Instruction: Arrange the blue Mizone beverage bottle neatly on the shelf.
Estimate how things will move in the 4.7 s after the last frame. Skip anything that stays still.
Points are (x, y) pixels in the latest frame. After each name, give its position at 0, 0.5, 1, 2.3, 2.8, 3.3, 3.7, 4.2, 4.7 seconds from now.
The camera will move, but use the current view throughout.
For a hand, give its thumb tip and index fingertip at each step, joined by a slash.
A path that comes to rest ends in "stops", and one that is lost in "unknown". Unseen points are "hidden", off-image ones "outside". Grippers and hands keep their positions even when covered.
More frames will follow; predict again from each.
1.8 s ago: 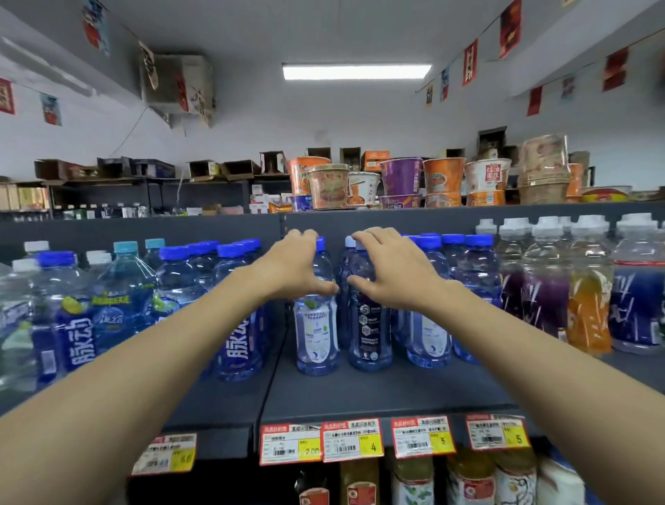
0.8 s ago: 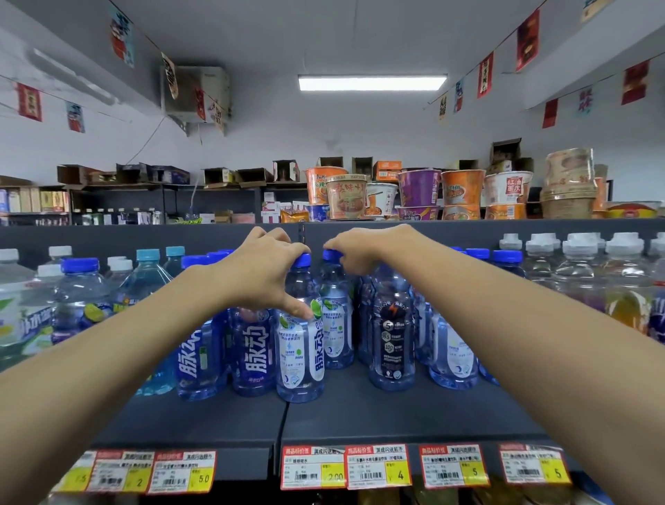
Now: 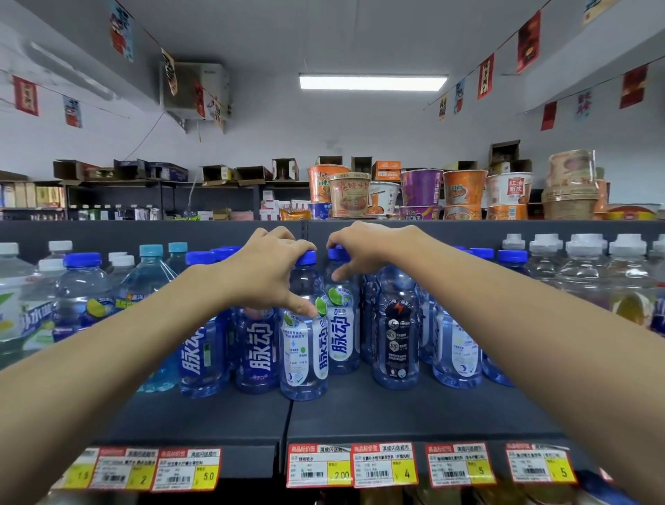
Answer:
lime Mizone bottle with white label: (303, 329) (313, 329) (325, 326) (338, 340) (338, 343) stops
lime Mizone bottle with white label: (340, 312) (342, 311) (349, 309) hidden hidden hidden hidden (364, 326) (364, 326)
Mizone bottle with dark label and pale cap: (396, 323) (396, 323) (396, 323) (396, 323) (396, 323) (396, 323) (400, 322) (417, 328) (417, 331)
left hand: (320, 314)/(315, 243) (335, 309)/(328, 250) (335, 325)/(330, 244) (359, 337)/(343, 257) (359, 339)/(343, 257) (364, 332)/(344, 259) (389, 258)/(370, 242) (416, 272)/(397, 253) (428, 290)/(401, 255)
right hand: (331, 280)/(331, 248) (335, 278)/(334, 251) (345, 277)/(339, 251) (342, 259)/(341, 263) (342, 262)/(342, 265) (342, 261)/(338, 255) (391, 262)/(388, 254) (399, 257)/(403, 265) (409, 241)/(401, 243)

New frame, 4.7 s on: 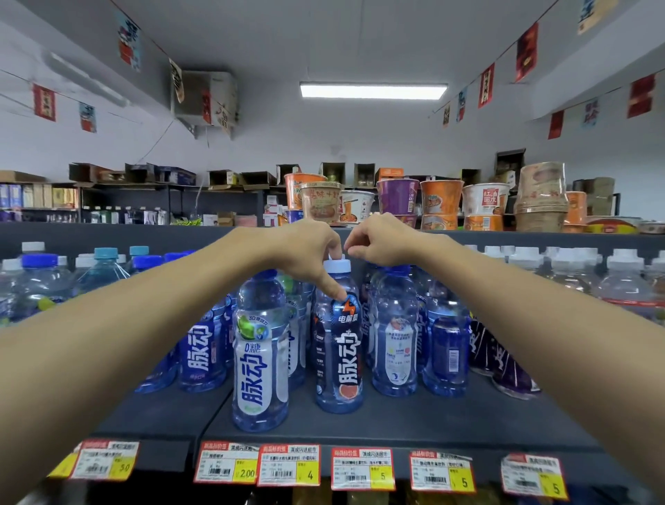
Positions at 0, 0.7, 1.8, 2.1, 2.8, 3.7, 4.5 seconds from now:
Mizone bottle with dark label and pale cap: (339, 337) (330, 334) (339, 346) (340, 346) (342, 349) stops
Mizone bottle with dark label and pale cap: (367, 318) (351, 315) (363, 320) (365, 321) (365, 322) (332, 329) (332, 329)
left hand: (349, 298)/(336, 263) (335, 279)/(316, 266) (355, 323)/(346, 261) (356, 324)/(345, 259) (345, 344)/(348, 265) (289, 229)/(290, 254) (372, 282)/(361, 251)
right hand: (350, 250)/(345, 251) (326, 264)/(345, 266) (345, 273)/(351, 275) (346, 272)/(346, 277) (351, 280)/(341, 273) (344, 287)/(333, 264) (393, 292)/(388, 253)

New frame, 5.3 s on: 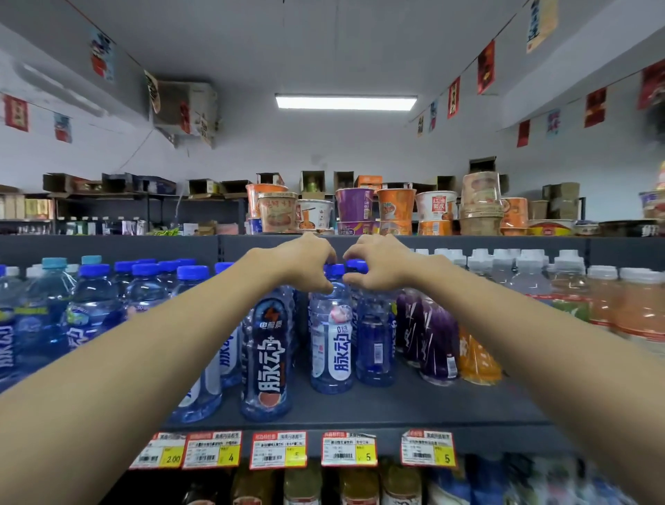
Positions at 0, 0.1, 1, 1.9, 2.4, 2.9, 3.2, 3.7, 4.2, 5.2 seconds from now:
peach Mizone bottle with white label: (331, 331) (332, 332) (338, 332) (382, 337) (383, 337) (382, 337) (381, 336) (380, 336) (380, 336) (365, 339)
peach Mizone bottle with white label: hidden hidden hidden (337, 320) (327, 316) (327, 326) stops
lemon Mizone bottle with blue label: (374, 328) (375, 329) (394, 327) (403, 329) stops
left hand: (333, 288)/(329, 267) (342, 295)/(328, 266) (358, 314)/(348, 274) (357, 300)/(359, 275) (343, 275)/(321, 270) (327, 272)/(336, 266) (348, 301)/(337, 272) (329, 305)/(337, 276) (327, 304)/(328, 276) (326, 256)/(332, 248)
right hand: (341, 276)/(345, 261) (353, 289)/(355, 258) (375, 298)/(384, 271) (371, 280)/(372, 272) (372, 280)/(374, 270) (371, 278)/(372, 268) (371, 278)/(372, 270) (370, 279)/(372, 268) (367, 303)/(373, 271) (354, 330)/(356, 268)

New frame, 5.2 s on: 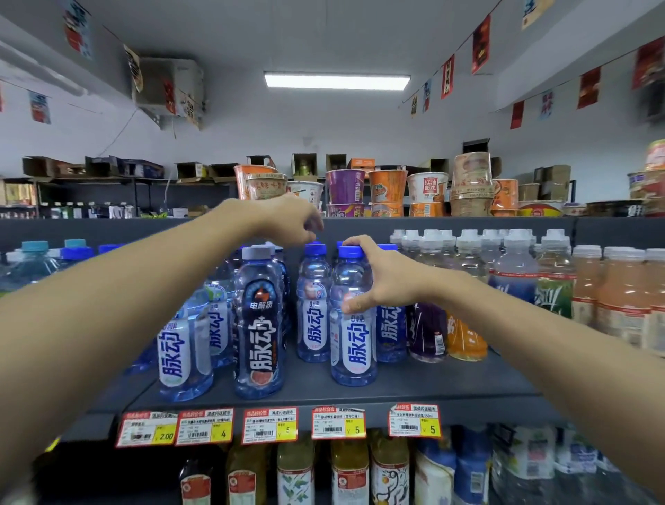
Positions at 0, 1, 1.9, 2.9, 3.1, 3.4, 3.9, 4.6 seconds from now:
peach Mizone bottle with white label: (353, 318) (313, 322) stops
lemon Mizone bottle with blue label: (390, 307) (390, 307) (390, 307) (399, 314) stops
left hand: (314, 237)/(321, 229) (303, 277)/(310, 244) (313, 263)/(311, 231) (358, 240)/(353, 238) (363, 252)/(363, 230) (358, 253)/(364, 242) (367, 250)/(346, 252) (367, 265)/(354, 254)
right hand: (343, 309)/(345, 248) (306, 331)/(310, 244) (316, 314)/(325, 234) (391, 256)/(389, 250) (395, 258)/(391, 248) (399, 259)/(392, 247) (398, 258)/(391, 246) (395, 263)/(394, 251)

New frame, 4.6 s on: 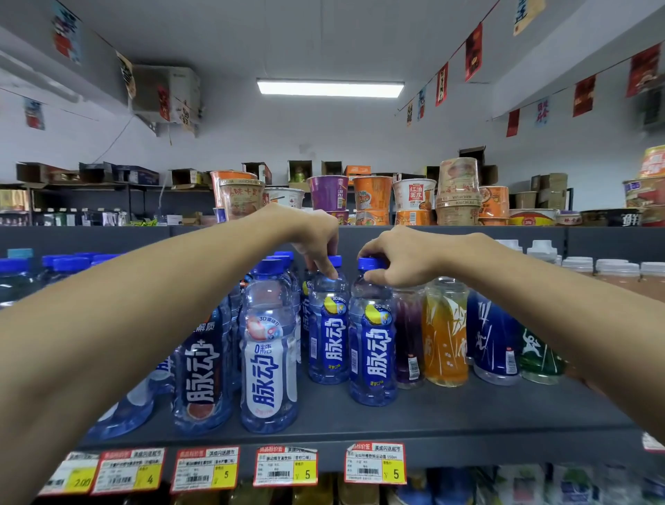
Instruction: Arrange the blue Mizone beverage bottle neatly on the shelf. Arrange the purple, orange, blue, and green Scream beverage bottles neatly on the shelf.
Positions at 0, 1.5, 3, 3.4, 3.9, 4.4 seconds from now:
lemon Mizone bottle with blue label: (372, 333) (334, 341) (332, 351) stops
orange Scream bottle: (446, 322) (446, 322) (446, 322) (446, 322) (450, 319) (470, 322)
left hand: (335, 279)/(323, 266) (298, 275)/(312, 250) (383, 256)/(379, 220) (426, 286)/(417, 220) (430, 301)/(410, 240) (439, 290)/(396, 255)
right hand: (362, 278)/(363, 264) (330, 347)/(325, 259) (433, 306)/(431, 249) (445, 278)/(446, 224) (434, 294)/(437, 236) (453, 292)/(450, 238)

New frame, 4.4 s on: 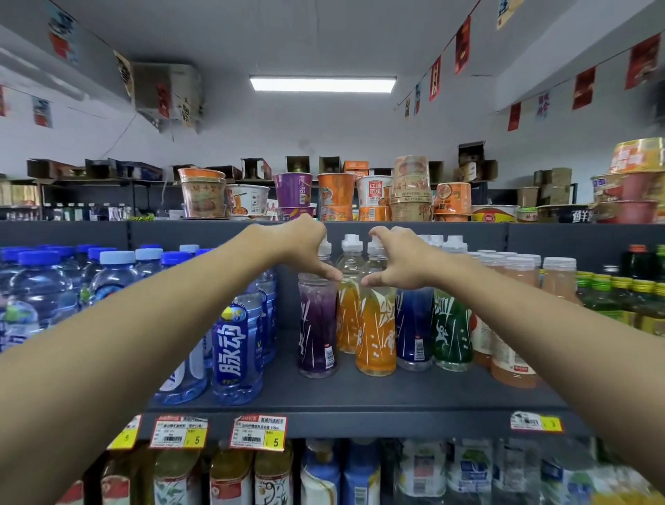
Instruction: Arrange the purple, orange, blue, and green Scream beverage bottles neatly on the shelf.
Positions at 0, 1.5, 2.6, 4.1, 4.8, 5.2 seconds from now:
purple Scream bottle: (318, 313) (336, 313) (337, 312) (310, 321) (302, 323) (296, 324)
left hand: (342, 281)/(313, 248) (330, 245)/(323, 233) (318, 264)/(328, 245) (330, 303)/(310, 237) (325, 301)/(301, 245) (320, 302)/(297, 242)
right hand: (359, 283)/(368, 233) (326, 278)/(331, 231) (326, 279)/(332, 232) (362, 285)/(365, 231) (356, 278)/(369, 229) (354, 293)/(364, 237)

